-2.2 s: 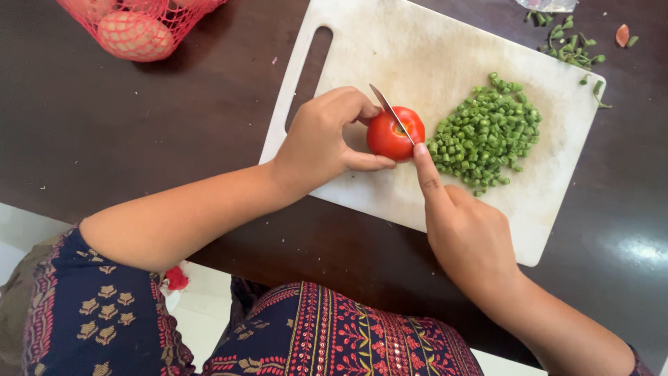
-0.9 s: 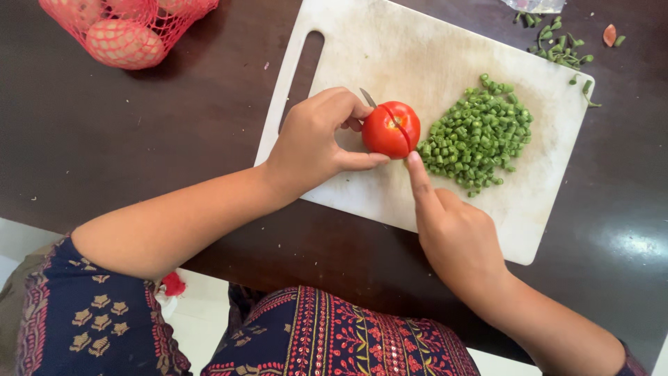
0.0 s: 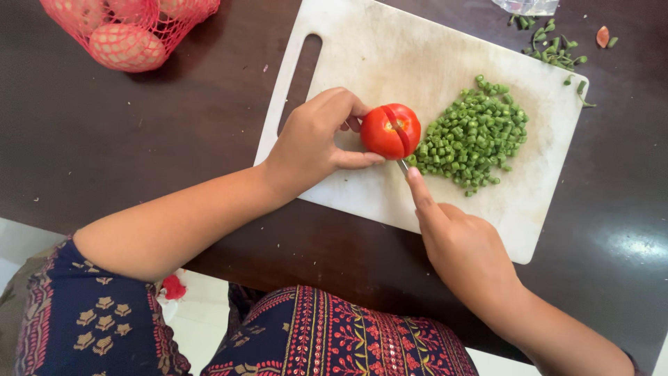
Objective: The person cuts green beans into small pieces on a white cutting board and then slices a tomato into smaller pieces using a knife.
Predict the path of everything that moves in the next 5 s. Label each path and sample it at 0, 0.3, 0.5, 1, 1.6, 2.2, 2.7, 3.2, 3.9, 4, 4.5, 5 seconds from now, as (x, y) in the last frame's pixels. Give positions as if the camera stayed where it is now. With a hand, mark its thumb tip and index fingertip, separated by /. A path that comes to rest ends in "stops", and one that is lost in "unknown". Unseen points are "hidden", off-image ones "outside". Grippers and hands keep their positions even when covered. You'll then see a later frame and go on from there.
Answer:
yellow-handled knife: (407, 173) (420, 202) (430, 217) (436, 210) (465, 201) (459, 199) (457, 198) stops
tomato half with dark cracked core: (380, 134) (378, 133) (377, 132) (375, 136) (361, 117) (363, 132) (356, 134) stops
left hand: (379, 158)/(361, 118) (376, 158)/(360, 118) (373, 155)/(360, 114) (365, 163)/(372, 109) (326, 146)/(368, 82) (322, 120)/(397, 102) (317, 122)/(390, 109) (317, 126)/(389, 114) (316, 124)/(387, 110) (316, 124)/(386, 111) (314, 119)/(383, 99) (315, 147)/(380, 99)
right hand: (421, 219)/(413, 170) (439, 258)/(428, 203) (447, 268)/(436, 213) (453, 259)/(443, 206) (483, 249)/(478, 198) (477, 239)/(471, 195) stops

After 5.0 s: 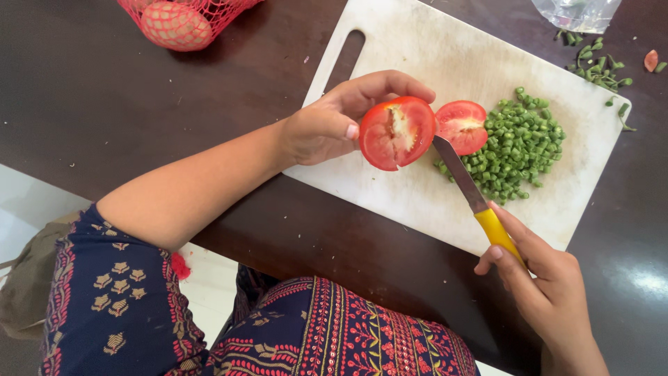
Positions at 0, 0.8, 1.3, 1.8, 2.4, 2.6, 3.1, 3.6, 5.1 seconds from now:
yellow-handled knife: (479, 207) (472, 209) (455, 212) (454, 211) (452, 213) (451, 213) (452, 214) (459, 219) (454, 215)
tomato half with dark cracked core: (397, 133) (384, 86) (381, 87) (382, 91) (403, 118) (410, 135) (415, 144) (436, 181) hidden
left hand: (357, 137)/(422, 99) (352, 59)/(413, 54) (352, 61)/(411, 58) (354, 67)/(410, 60) (367, 95)/(426, 87) (371, 112)/(436, 101) (377, 122)/(438, 112) (391, 161)/(455, 141) unknown
right hand: (496, 250)/(495, 206) (490, 253)/(487, 206) (475, 250)/(470, 208) (472, 248)/(468, 207) (468, 250)/(464, 209) stops

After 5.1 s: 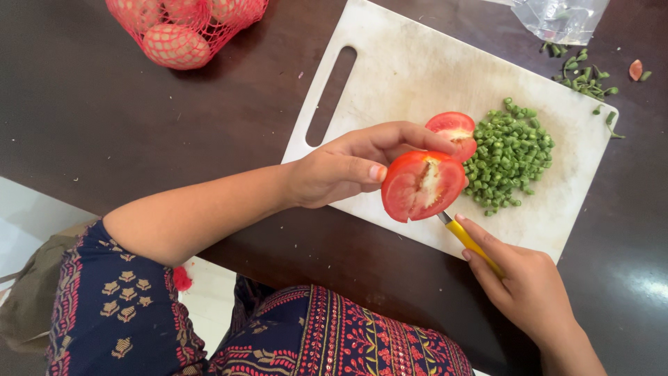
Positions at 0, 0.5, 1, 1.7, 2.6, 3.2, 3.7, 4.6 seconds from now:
yellow-handled knife: (450, 221) (449, 222) (445, 220) (448, 220) (443, 217) (447, 218) (461, 202) (472, 208)
tomato half with dark cracked core: hidden (419, 180) (392, 109) (456, 127) (96, 60) (147, 91) (149, 73) (154, 79)
tomato half with pale core: (452, 133) (452, 133) (452, 133) (455, 148) (62, 48) (74, 57) hidden hidden
right hand: (467, 258)/(460, 218) (467, 257)/(460, 217) (463, 258)/(454, 216) (463, 256)/(454, 216) (461, 253)/(454, 212) (458, 254)/(448, 211) (471, 237)/(471, 201) outside

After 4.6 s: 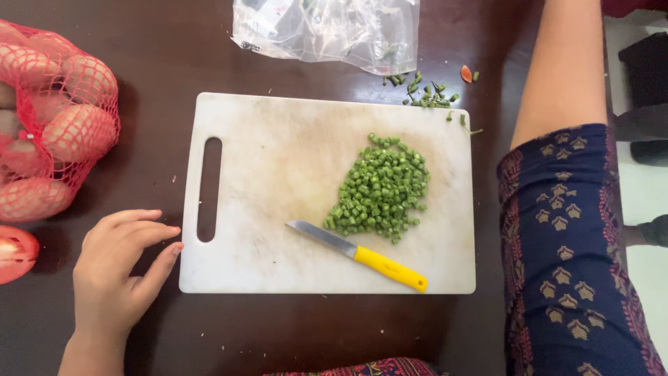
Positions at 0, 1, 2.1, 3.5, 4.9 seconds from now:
small whole orange-red tomato: hidden hidden (335, 246) (283, 191) (271, 200)
left hand: (176, 241)/(168, 230) (220, 247)/(214, 221) (322, 270)/(329, 221) (241, 194)/(282, 187) (242, 189)/(265, 190)

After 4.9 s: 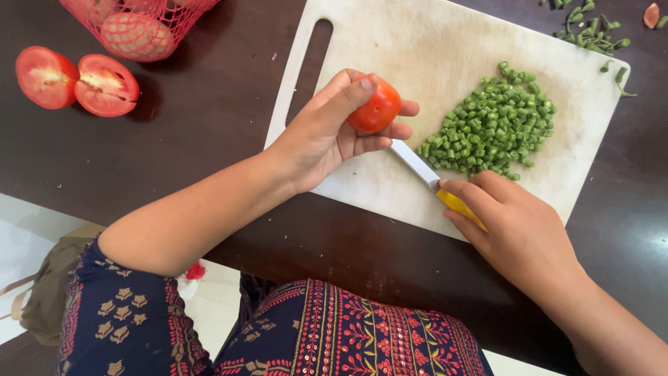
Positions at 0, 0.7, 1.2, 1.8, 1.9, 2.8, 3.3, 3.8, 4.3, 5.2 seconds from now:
tomato half with dark cracked core: (106, 86) (106, 86) (106, 86) (106, 86) (106, 86) (106, 86) (106, 91) (208, 115) outside outside
tomato half with pale core: (47, 77) (47, 77) (47, 77) (47, 77) (47, 77) (47, 77) (40, 66) (158, 54) (654, 19) hidden
small whole orange-red tomato: (374, 106) (377, 108) (373, 106) (371, 97) (367, 99) (358, 94) stops
left hand: (365, 75)/(377, 89) (371, 81)/(380, 90) (371, 81)/(379, 86) (374, 123)/(385, 76) (369, 126)/(384, 75) (145, 114)/(49, 39) (145, 122)/(98, 93) (234, 158)/(211, 96) (593, 121)/(653, 60) unknown
right hand: (450, 216)/(445, 186) (449, 215)/(445, 187) (449, 215)/(446, 187) (448, 214)/(445, 185) (448, 214)/(445, 185) (449, 215)/(444, 186) (447, 217)/(441, 185) (462, 219)/(463, 186) (608, 119)/outside outside

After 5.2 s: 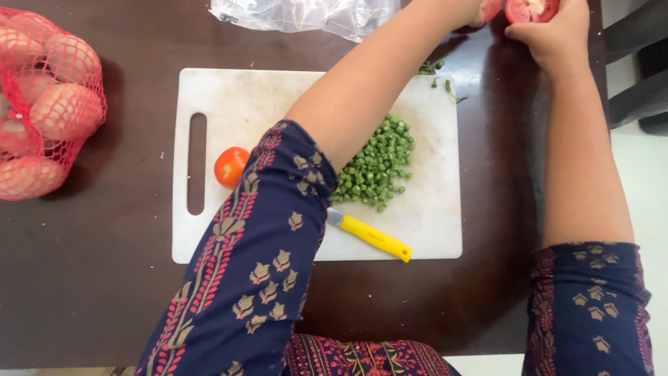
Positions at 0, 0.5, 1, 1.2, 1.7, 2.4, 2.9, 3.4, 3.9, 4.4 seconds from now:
yellow-handled knife: (344, 221) (344, 221) (344, 221) (342, 224) (348, 228) (351, 229) (370, 219) (354, 231) stops
tomato half with dark cracked core: (531, 9) (428, 44) (428, 44) (428, 44) (428, 44) hidden hidden hidden hidden hidden
small whole orange-red tomato: (233, 167) (233, 167) (233, 167) (240, 170) (236, 171) (216, 161) (221, 169) (244, 186) (247, 187) (220, 163)
right hand: (512, 34)/outside (527, 72)/(575, 16) (371, 246)/(363, 220) (370, 253)/(363, 227) (373, 252)/(366, 235) (374, 249)/(370, 234) (392, 251)/(384, 217) (378, 263)/(360, 227) (379, 262)/(360, 228) (383, 261)/(361, 228)

